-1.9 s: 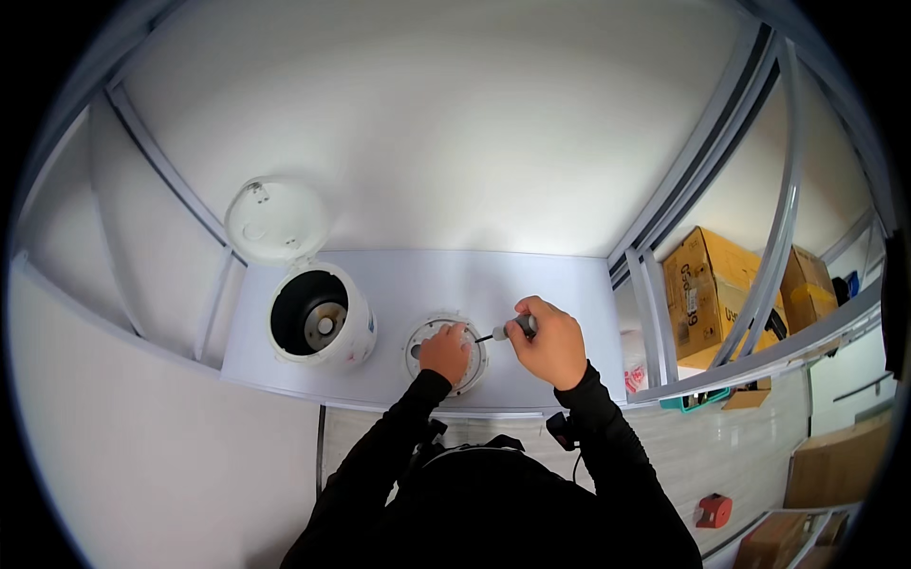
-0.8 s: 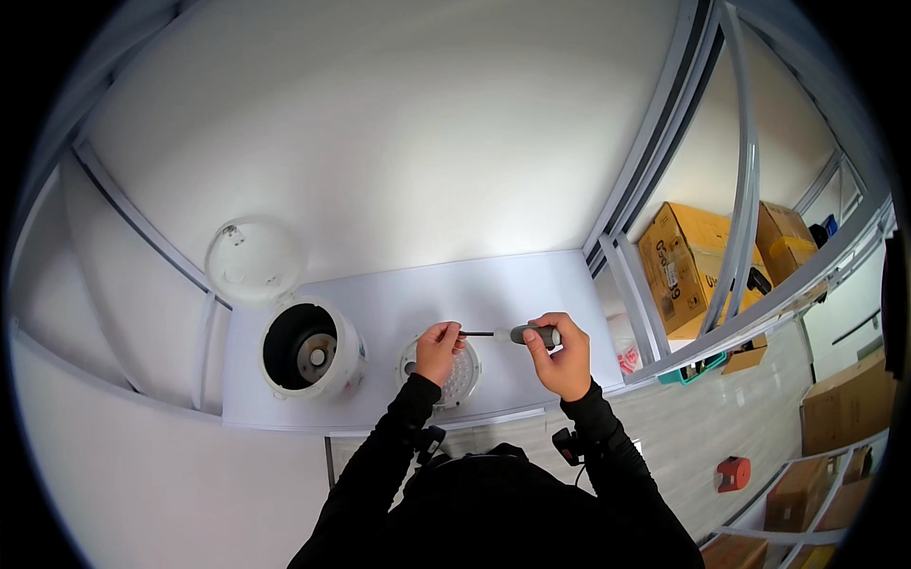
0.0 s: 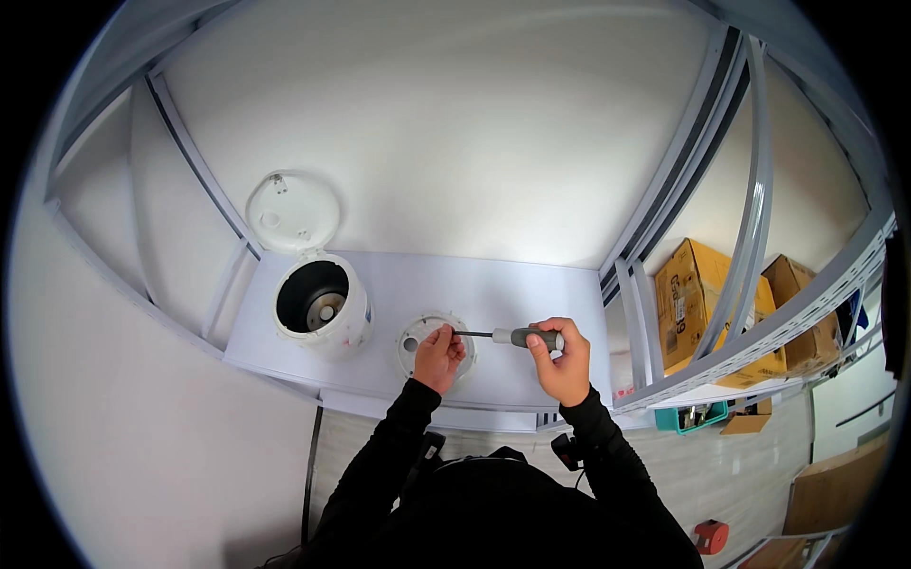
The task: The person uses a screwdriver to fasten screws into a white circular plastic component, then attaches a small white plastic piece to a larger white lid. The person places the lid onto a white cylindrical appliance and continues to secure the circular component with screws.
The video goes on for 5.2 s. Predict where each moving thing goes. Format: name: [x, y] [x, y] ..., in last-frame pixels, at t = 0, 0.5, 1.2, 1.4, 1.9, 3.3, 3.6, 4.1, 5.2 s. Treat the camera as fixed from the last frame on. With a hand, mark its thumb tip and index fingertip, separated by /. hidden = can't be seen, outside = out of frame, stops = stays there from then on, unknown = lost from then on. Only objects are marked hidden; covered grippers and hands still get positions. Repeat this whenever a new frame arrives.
gray-handled screwdriver: [512, 337] [510, 342] [484, 311] [479, 307] [473, 305] [460, 308] [458, 305] [458, 306] [463, 299]
left hand: [444, 326]/[451, 331] [436, 331]/[443, 334] [460, 359]/[461, 339] stops
right hand: [530, 336]/[541, 327] [528, 350]/[535, 329] [492, 318]/[499, 298] [486, 314]/[492, 294] [473, 307]/[483, 288] [462, 294]/[477, 285] [458, 284]/[475, 274] [463, 292]/[476, 282] [461, 300]/[468, 284]

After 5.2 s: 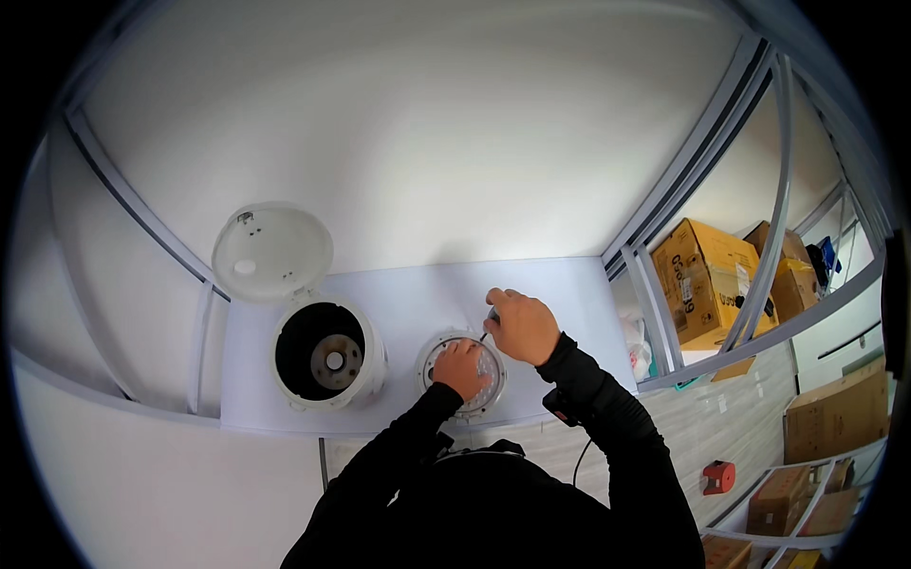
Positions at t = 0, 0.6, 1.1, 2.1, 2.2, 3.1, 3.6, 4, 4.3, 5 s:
gray-handled screwdriver: [492, 320] [501, 332] [510, 346] [532, 342] [537, 342] [568, 356] [584, 373] [581, 383] [575, 382] [524, 368]
left hand: [485, 378]/[480, 353] [437, 353]/[439, 345] [441, 348]/[440, 343] [438, 342]/[436, 343] [440, 341]/[436, 341] [469, 346]/[478, 353] [478, 357]/[488, 366] [490, 368]/[495, 371] [475, 367]/[484, 370] [421, 340]/[433, 345]
right hand: [490, 321]/[496, 303] [510, 330]/[517, 315] [520, 348]/[527, 332] [546, 343]/[553, 328] [550, 345]/[557, 330] [591, 360]/[598, 344] [605, 378]/[613, 362] [603, 385]/[608, 369] [597, 386]/[604, 370] [553, 385]/[557, 369]

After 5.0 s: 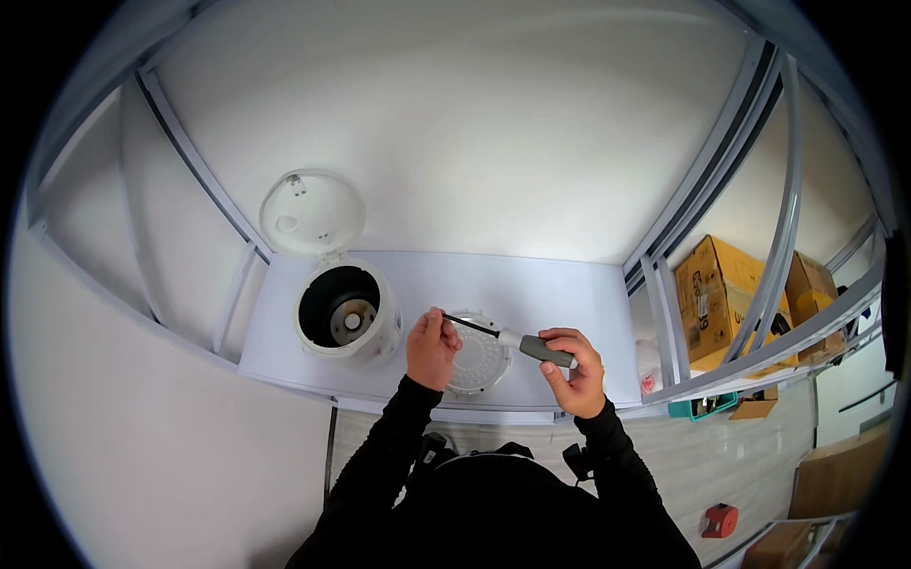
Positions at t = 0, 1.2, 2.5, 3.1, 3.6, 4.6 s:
gray-handled screwdriver: [518, 341] [492, 322] [471, 297] [456, 303] stops
left hand: [431, 310]/[443, 317] [460, 355]/[451, 328] [463, 366]/[461, 339] stops
right hand: [544, 363]/[549, 346] [499, 325]/[515, 310] [463, 298]/[478, 286] [459, 296]/[468, 280] stops

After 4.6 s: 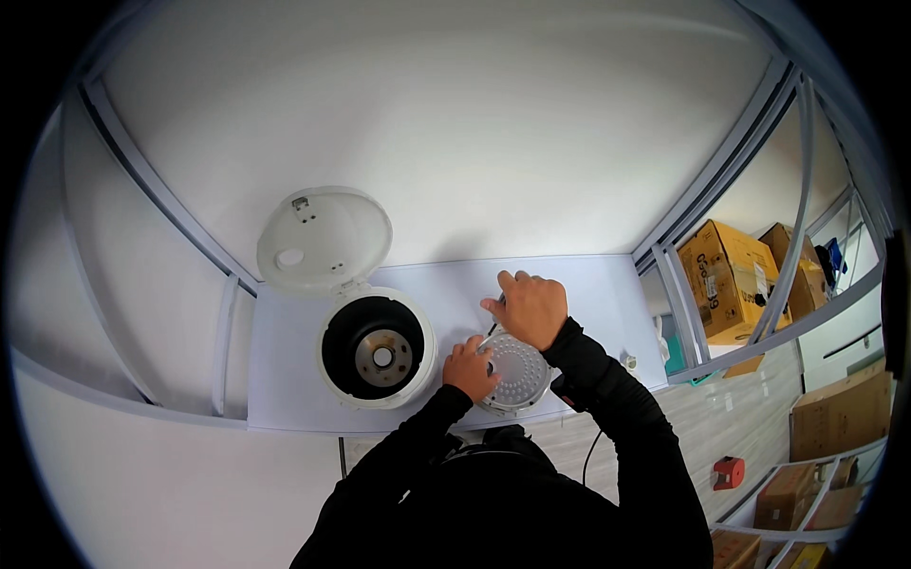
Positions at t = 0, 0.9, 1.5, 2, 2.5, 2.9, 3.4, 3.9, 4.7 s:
gray-handled screwdriver: [498, 313] [498, 312] [507, 301] [524, 311] [534, 320] [563, 341] [614, 380] [665, 434] [681, 451]
left hand: [496, 379]/[489, 353] [495, 379]/[488, 353] [495, 378]/[487, 351] [475, 368]/[474, 354] [480, 357]/[477, 353] [489, 343]/[489, 342] [528, 358]/[533, 366] [586, 404]/[589, 413] [600, 430]/[603, 431]
right hand: [499, 307]/[509, 288] [493, 312]/[500, 294] [502, 299]/[513, 283] [528, 303]/[539, 289] [539, 315]/[552, 301] [581, 337]/[592, 326] [636, 383]/[643, 372] [682, 437]/[689, 425] [699, 455]/[706, 442]

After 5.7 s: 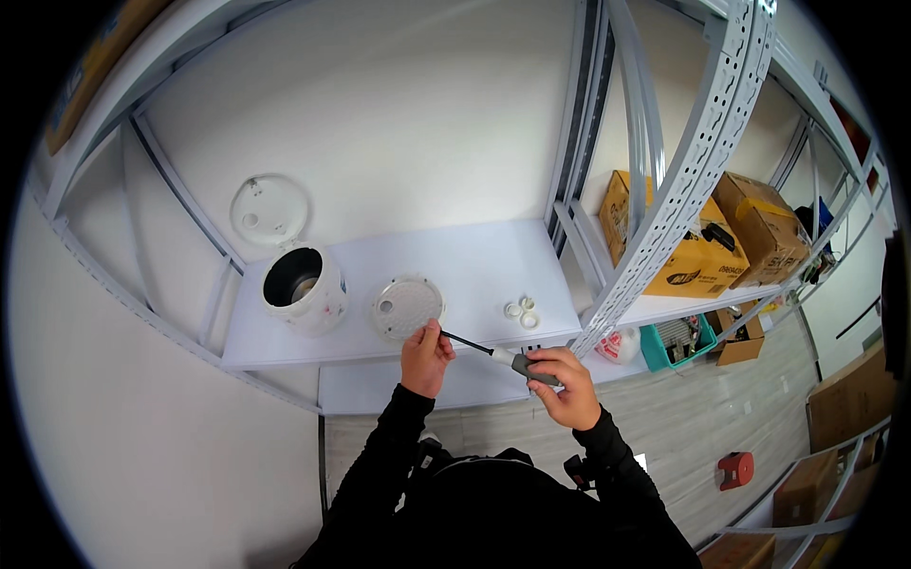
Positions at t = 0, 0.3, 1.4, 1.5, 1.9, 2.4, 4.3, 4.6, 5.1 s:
gray-handled screwdriver: [512, 361] [510, 353] [421, 318] [413, 311] [387, 298] [379, 284] [361, 283] stops
left hand: [429, 320]/[438, 333] [431, 313]/[439, 327] [374, 310]/[384, 321] [374, 310]/[383, 323] [374, 315]/[378, 316] [395, 327]/[387, 312] stops
right hand: [531, 383]/[533, 368] [529, 379]/[530, 365] [441, 332]/[440, 311] [431, 321]/[433, 300] [399, 304]/[405, 285] [382, 288]/[388, 270] [362, 276]/[368, 261] [361, 275]/[365, 262] [367, 279]/[369, 264]

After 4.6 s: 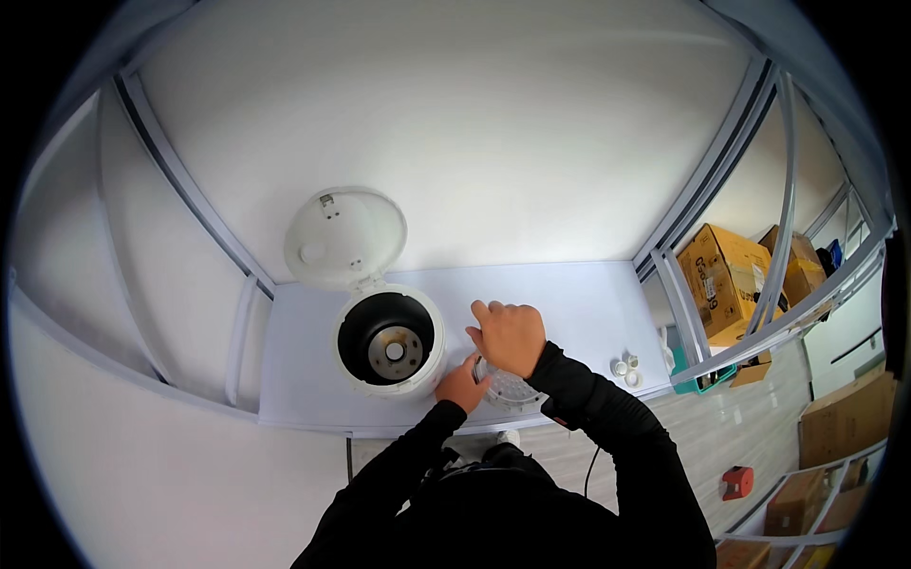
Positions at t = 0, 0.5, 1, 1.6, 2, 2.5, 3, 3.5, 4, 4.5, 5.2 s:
gray-handled screwdriver: [480, 351] [479, 353] [482, 344] [480, 351] [479, 351] [478, 347] [510, 344] [562, 381] [587, 418] [621, 462] [649, 492]
left hand: [489, 380]/[478, 355] [489, 380]/[477, 356] [489, 379]/[477, 356] [490, 379]/[477, 356] [491, 380]/[477, 356] [491, 379]/[477, 356] [489, 383]/[475, 360] [502, 396]/[499, 392] [500, 384]/[495, 382] [546, 423]/[546, 417] [562, 462]/[567, 456]
right hand: [478, 335]/[487, 320] [483, 340]/[488, 321] [476, 339]/[487, 320] [473, 344]/[485, 323] [474, 343]/[484, 323] [481, 347]/[485, 330] [518, 349]/[521, 328] [575, 388]/[585, 370] [598, 427]/[611, 412] [631, 477]/[648, 464] [665, 502]/[678, 484]

